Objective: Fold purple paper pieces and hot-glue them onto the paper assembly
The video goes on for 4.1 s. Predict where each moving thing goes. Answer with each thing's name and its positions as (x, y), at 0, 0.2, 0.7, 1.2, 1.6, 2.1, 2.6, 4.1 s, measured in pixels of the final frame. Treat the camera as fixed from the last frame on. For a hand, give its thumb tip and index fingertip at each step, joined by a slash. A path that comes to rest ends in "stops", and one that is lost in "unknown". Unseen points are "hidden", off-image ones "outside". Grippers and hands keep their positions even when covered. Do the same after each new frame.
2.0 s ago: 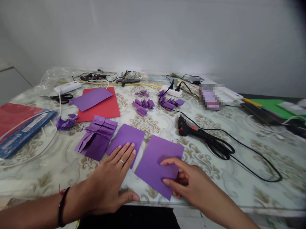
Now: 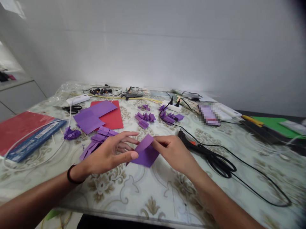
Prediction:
purple paper piece: (145, 153) (144, 152) (141, 147) (143, 151) (144, 152) (141, 155) (137, 153) (142, 143)
left hand: (139, 156)/(140, 135) (141, 166)/(140, 137) (128, 139)/(132, 137) (130, 145)/(137, 143) (124, 138)/(137, 142) (136, 152)/(138, 153) (133, 149)/(133, 151) (123, 132)/(121, 136)
right hand: (149, 138)/(153, 153) (143, 144)/(140, 149) (151, 136)/(152, 122) (153, 143)/(148, 141) (159, 140)/(149, 143) (140, 148)/(138, 149) (147, 147)/(147, 152) (156, 135)/(157, 136)

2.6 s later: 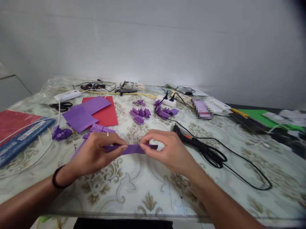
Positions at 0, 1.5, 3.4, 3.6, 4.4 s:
purple paper piece: (132, 149) (138, 139) (134, 163) (136, 161) (137, 153)
left hand: (128, 147)/(128, 149) (117, 129)/(115, 133) unknown
right hand: (142, 144)/(143, 149) (151, 131)/(152, 132) unknown

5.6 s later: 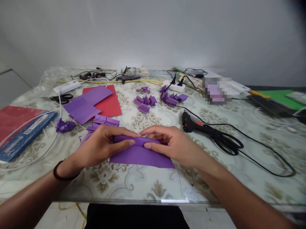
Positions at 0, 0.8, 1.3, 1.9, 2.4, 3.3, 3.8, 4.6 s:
purple paper piece: (141, 153) (142, 153) (141, 149) (142, 155) (148, 164) (141, 148) (140, 153) (136, 162)
left hand: (134, 141)/(141, 137) (133, 140)/(139, 137) (136, 136)/(135, 135) (138, 140)/(129, 152) (141, 144)/(130, 157) (134, 138)/(135, 127) (135, 145)/(137, 142) (140, 157)/(125, 162)
right hand: (142, 144)/(137, 138) (145, 144)/(138, 138) (147, 141)/(140, 134) (138, 149)/(145, 149) (136, 144)/(145, 151) (145, 139)/(142, 139) (145, 142)/(139, 140) (145, 142)/(138, 140)

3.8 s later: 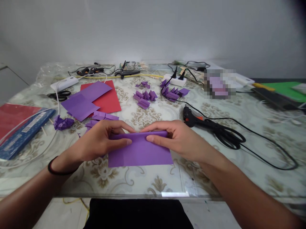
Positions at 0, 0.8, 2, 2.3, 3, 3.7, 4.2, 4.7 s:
purple paper piece: (140, 149) (136, 158) (135, 158) (140, 141) (143, 141) (141, 143) (138, 142) (135, 137)
left hand: (134, 141)/(136, 138) (139, 152)/(124, 158) (136, 153)/(124, 156) (133, 132)/(124, 139) (131, 130)/(127, 135) (133, 132)/(128, 141) (130, 129)/(122, 138) (126, 127)/(119, 135)
right hand: (144, 138)/(138, 136) (145, 138)/(137, 136) (146, 137)/(139, 135) (154, 127)/(150, 124) (150, 130)/(145, 126) (146, 134)/(144, 133) (149, 133)/(152, 136) (154, 129)/(154, 132)

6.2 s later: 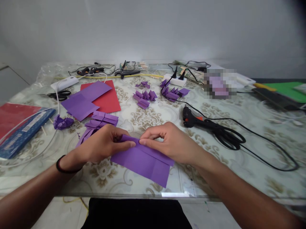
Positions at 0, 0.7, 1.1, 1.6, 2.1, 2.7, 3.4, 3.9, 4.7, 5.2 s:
purple paper piece: (142, 159) (146, 165) (143, 170) (144, 175) (140, 154) (125, 138) (136, 154) (141, 155) (128, 118) (138, 164)
left hand: (136, 143)/(126, 152) (137, 138)/(118, 147) (140, 149)/(126, 156) (140, 150)/(128, 157) (135, 137)/(117, 145) (116, 116)/(117, 120) (132, 131)/(132, 134) (137, 140)/(138, 144) (115, 114)/(112, 109) (135, 152)/(142, 151)
right hand: (138, 142)/(138, 146) (135, 137)/(139, 141) (136, 137)/(143, 146) (135, 135)/(137, 143) (134, 139)/(141, 144) (149, 136)/(155, 141) (142, 136)/(145, 139) (142, 142)/(143, 144) (152, 132)/(143, 115) (150, 150)/(146, 153)

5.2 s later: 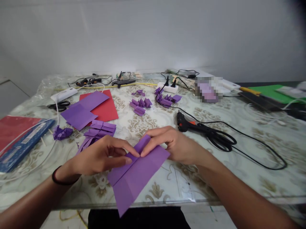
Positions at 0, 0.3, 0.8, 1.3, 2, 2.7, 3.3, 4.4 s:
purple paper piece: (135, 170) (132, 152) (133, 156) (133, 144) (133, 155) (134, 147) (135, 143) (135, 150)
left hand: (132, 159)/(139, 158) (128, 146)/(134, 142) (130, 149)/(142, 145) (136, 153)/(138, 141) (139, 151)/(138, 150) (130, 140)/(130, 131) (131, 139)/(134, 133) (132, 147)/(133, 146)
right hand: (146, 156)/(142, 159) (148, 153)/(142, 151) (145, 162)/(141, 157) (137, 143)/(142, 139) (129, 144)/(136, 144) (135, 148)/(136, 147) (138, 140)/(131, 135) (137, 145)/(131, 142)

